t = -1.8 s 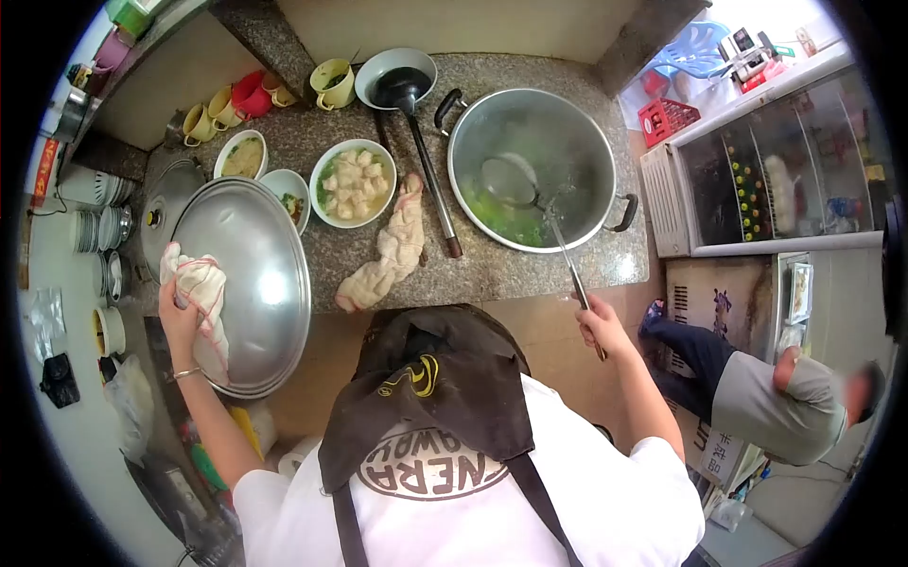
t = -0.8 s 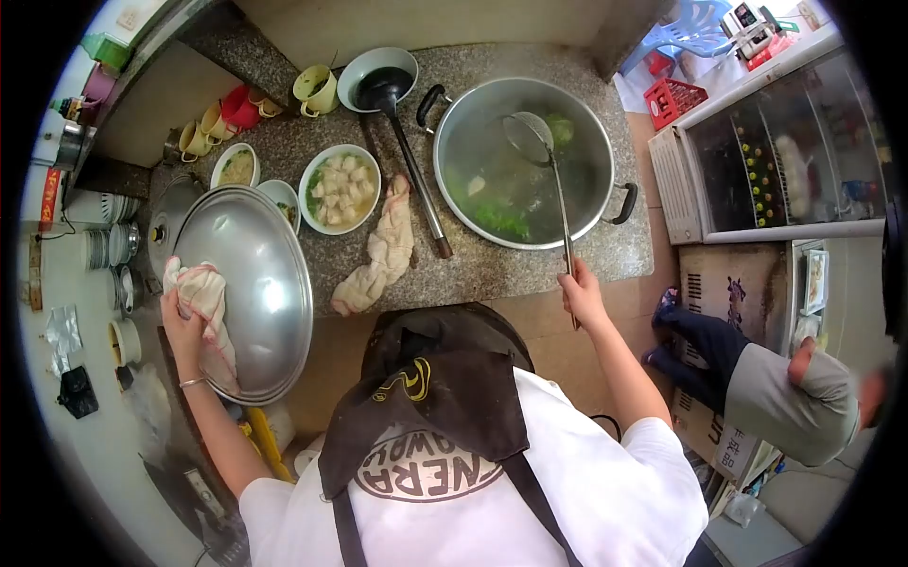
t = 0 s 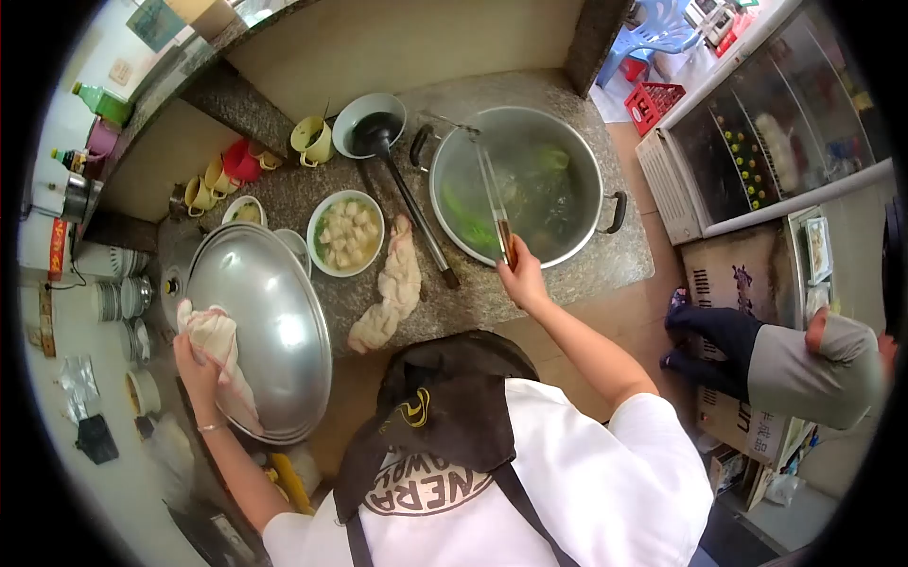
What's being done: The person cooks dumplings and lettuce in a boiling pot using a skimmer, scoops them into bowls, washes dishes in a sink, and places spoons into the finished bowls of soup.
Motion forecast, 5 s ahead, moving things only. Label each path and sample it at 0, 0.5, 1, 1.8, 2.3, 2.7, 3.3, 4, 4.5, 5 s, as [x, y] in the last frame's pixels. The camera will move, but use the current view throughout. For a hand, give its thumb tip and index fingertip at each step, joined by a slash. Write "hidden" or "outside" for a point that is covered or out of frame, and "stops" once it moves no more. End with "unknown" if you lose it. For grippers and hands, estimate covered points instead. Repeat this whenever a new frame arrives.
large steel pot lid: [258, 332] [258, 330] [387, 230] [524, 186] [510, 204] stops
white cloth with red trim: [217, 352] [218, 343] [349, 226] [525, 165] [497, 191] stops
mesh skimmer with wooden handle: [485, 177] [405, 182] [401, 186] [396, 193] [396, 193] hidden hidden hidden hidden hidden
left hand: [205, 351]/[193, 331] [208, 347]/[198, 322] [362, 214]/[354, 178] [540, 182]/[539, 155] [397, 421]/[388, 413] [408, 542]/[407, 540] outside/[456, 565] outside outside outside
right hand: [503, 262]/[514, 237] [441, 249]/[456, 219] [440, 301]/[434, 287] [578, 373]/[578, 367] [520, 357]/[519, 348] [429, 428]/[425, 422] [346, 498]/[344, 494] outside outside outside

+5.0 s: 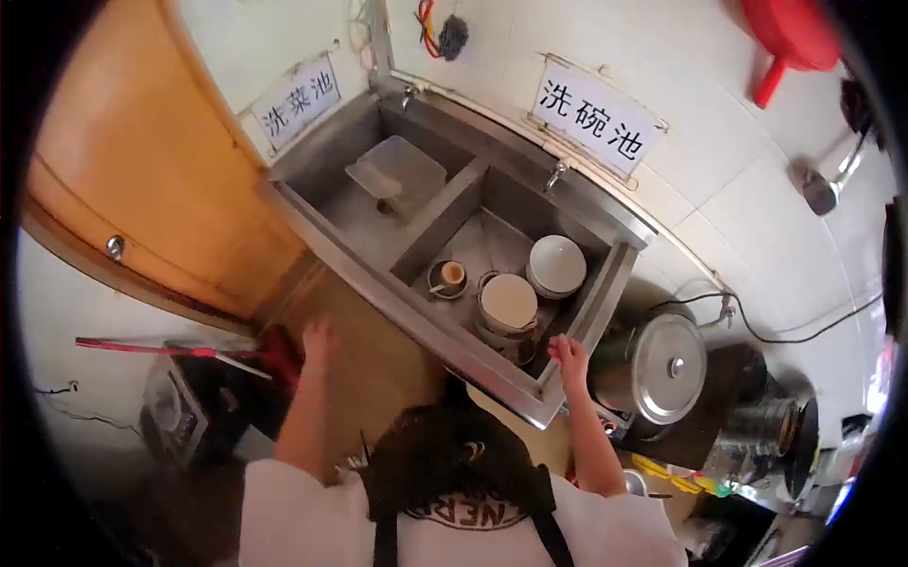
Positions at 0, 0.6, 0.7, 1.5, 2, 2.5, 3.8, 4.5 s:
left hand: [326, 323]/[327, 322] [496, 199]/[505, 199] [517, 190]/[526, 194] [539, 199]/[543, 207] [532, 218]/[540, 218] [467, 285]/[477, 269] outside/[648, 566] outside
right hand: [558, 337]/[550, 340] [553, 175]/[562, 171] [564, 183]/[574, 183] [537, 186]/[536, 191] [544, 180]/[556, 176] [524, 308]/[527, 302] outside outside

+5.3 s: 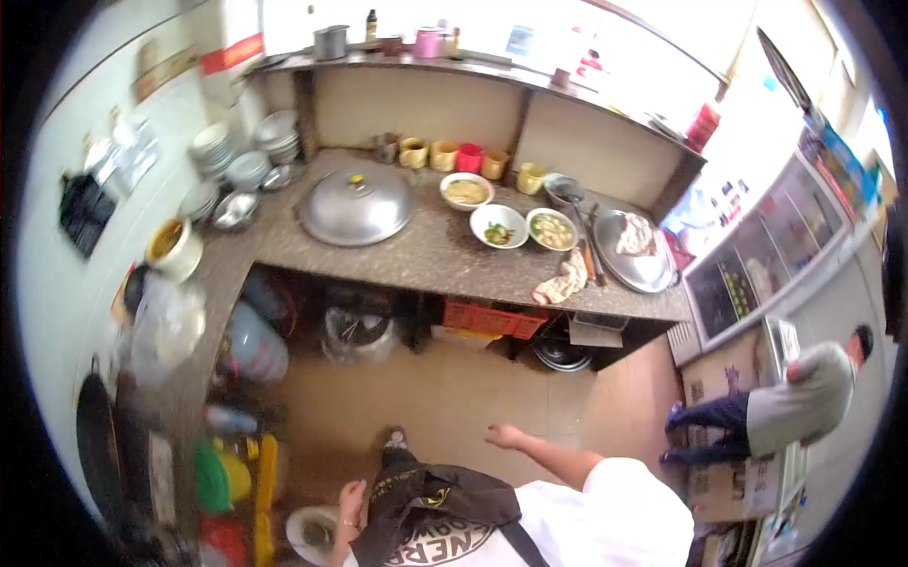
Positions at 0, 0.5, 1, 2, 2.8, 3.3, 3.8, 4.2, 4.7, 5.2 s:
white cloth with red trim: [636, 235] [636, 235] [641, 234] [672, 240] [645, 230] [640, 232] [640, 232] hidden hidden hidden
left hand: [364, 480]/[364, 482] [403, 337]/[401, 339] [588, 268]/[584, 271] [671, 233]/[671, 236] [560, 282]/[554, 285] [420, 373]/[414, 377] [315, 364]/[313, 368] [269, 319]/[268, 322] [242, 206]/[245, 208] [252, 170]/[252, 171]
right hand: [481, 440]/[488, 428] [608, 289]/[609, 294] [662, 242]/[664, 246] [668, 246]/[670, 243] [642, 237]/[647, 234] [476, 318]/[469, 316] [348, 250]/[351, 249] [298, 177]/[302, 179] [291, 173]/[301, 175] [299, 158]/[303, 157]

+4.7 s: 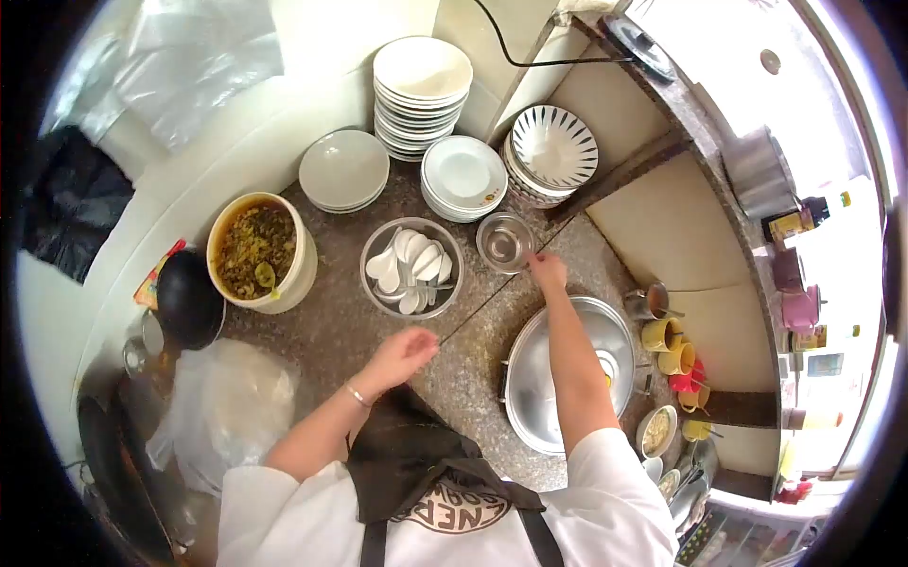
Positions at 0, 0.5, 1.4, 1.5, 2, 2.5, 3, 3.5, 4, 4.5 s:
small steel bowl: [505, 241] [530, 240] [476, 317] [457, 340] [392, 365] [373, 377] [353, 375] [354, 377] [361, 365] [356, 358]
small steel bowl: hidden hidden [539, 251] [536, 246] [511, 251] stops
white spoon with orange motif: hidden hidden hidden hidden hidden hidden hidden hidden [410, 251] [439, 277]
left hand: [433, 352]/[433, 342] [478, 241]/[476, 237] [454, 321]/[451, 305] [435, 344]/[431, 328] [367, 371]/[361, 358] [349, 388]/[342, 376] [333, 387]/[326, 378] [333, 391]/[325, 380] [337, 380]/[329, 369] [332, 374]/[324, 362]
right hand: [528, 253]/[537, 261] [559, 256]/[564, 253] [552, 272]/[552, 275] [543, 265]/[543, 268] [522, 262]/[518, 265] [398, 247]/[390, 239] [409, 275]/[402, 275] [397, 243]/[398, 243] [437, 264]/[441, 263] [458, 293]/[465, 291]

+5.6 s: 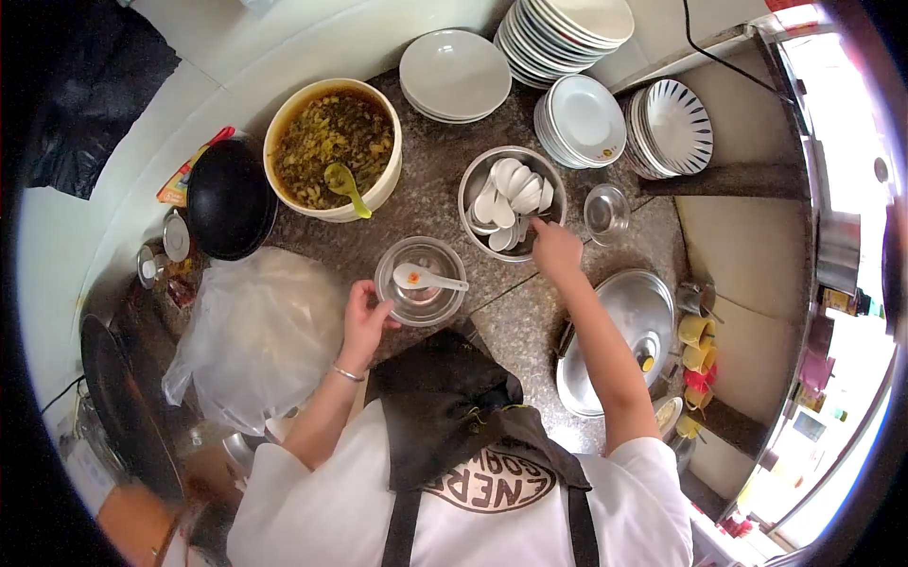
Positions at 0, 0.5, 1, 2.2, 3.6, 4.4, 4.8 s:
small steel bowl: [421, 281] [425, 282] [429, 282] [420, 288] [607, 477] [579, 482] [590, 475]
white spoon with orange motif: [426, 279] [429, 280] [434, 280] [423, 288] [615, 487] [588, 490] [599, 483]
plain white soup spoon: hidden hidden hidden [530, 201] [631, 498] [627, 483] [627, 483]
left hand: [391, 301]/[381, 287] [394, 301]/[386, 287] [396, 301]/[386, 288] [390, 308]/[381, 295] [587, 468]/[591, 458] [560, 475]/[562, 467] [569, 473]/[567, 466]
right hand: [541, 242]/[536, 230] [538, 230]/[546, 209] [540, 217]/[542, 215] [532, 222]/[541, 222] [624, 506]/[630, 505] [585, 504]/[596, 504] [578, 518]/[584, 513]

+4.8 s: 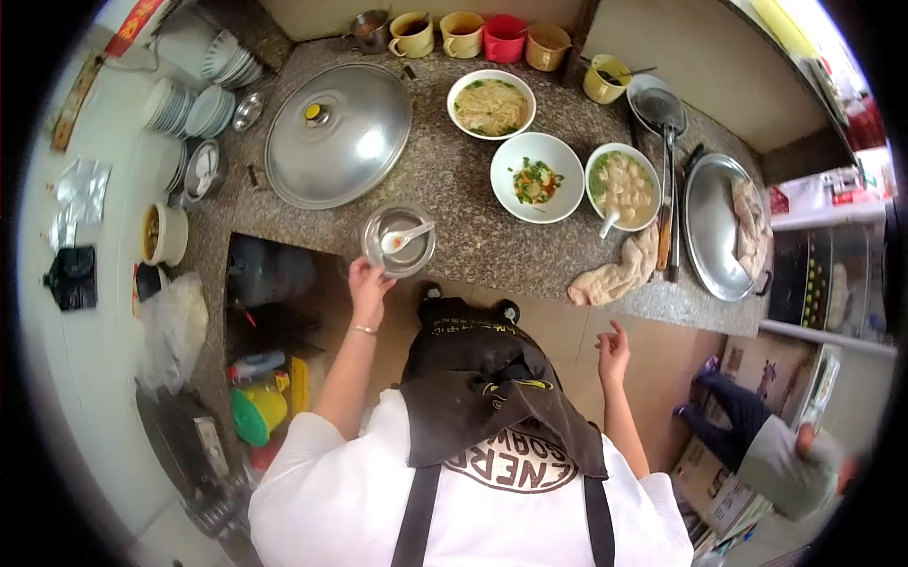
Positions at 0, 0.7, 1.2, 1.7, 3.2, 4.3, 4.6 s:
large steel pot lid: [724, 227] [724, 227] [724, 227] [724, 227] [752, 206] [561, 165] [562, 167]
white cloth with red trim: [751, 227] [751, 227] [751, 227] [751, 227] [780, 208] [608, 141] [609, 143]
mesh skimmer with wooden handle: [667, 163] [667, 163] [674, 161] [719, 163] [799, 329] [762, 281] [744, 254]
small steel bowl: [399, 241] [403, 216] [412, 216] [412, 216] hidden hidden hidden
white spoon with orange motif: [404, 237] [407, 211] [426, 214] [426, 214] hidden hidden hidden
left hand: [379, 263]/[370, 257] [386, 242]/[377, 242] [476, 287]/[470, 285] [660, 279]/[658, 275] [791, 204]/[789, 189] [605, 128]/[593, 102] [605, 138]/[593, 114]
right hand: [604, 335]/[610, 322] [638, 308]/[641, 299] [665, 251]/[679, 235] [711, 253]/[715, 241] [756, 373]/[758, 363] [755, 291]/[752, 294] [747, 252]/[747, 260]

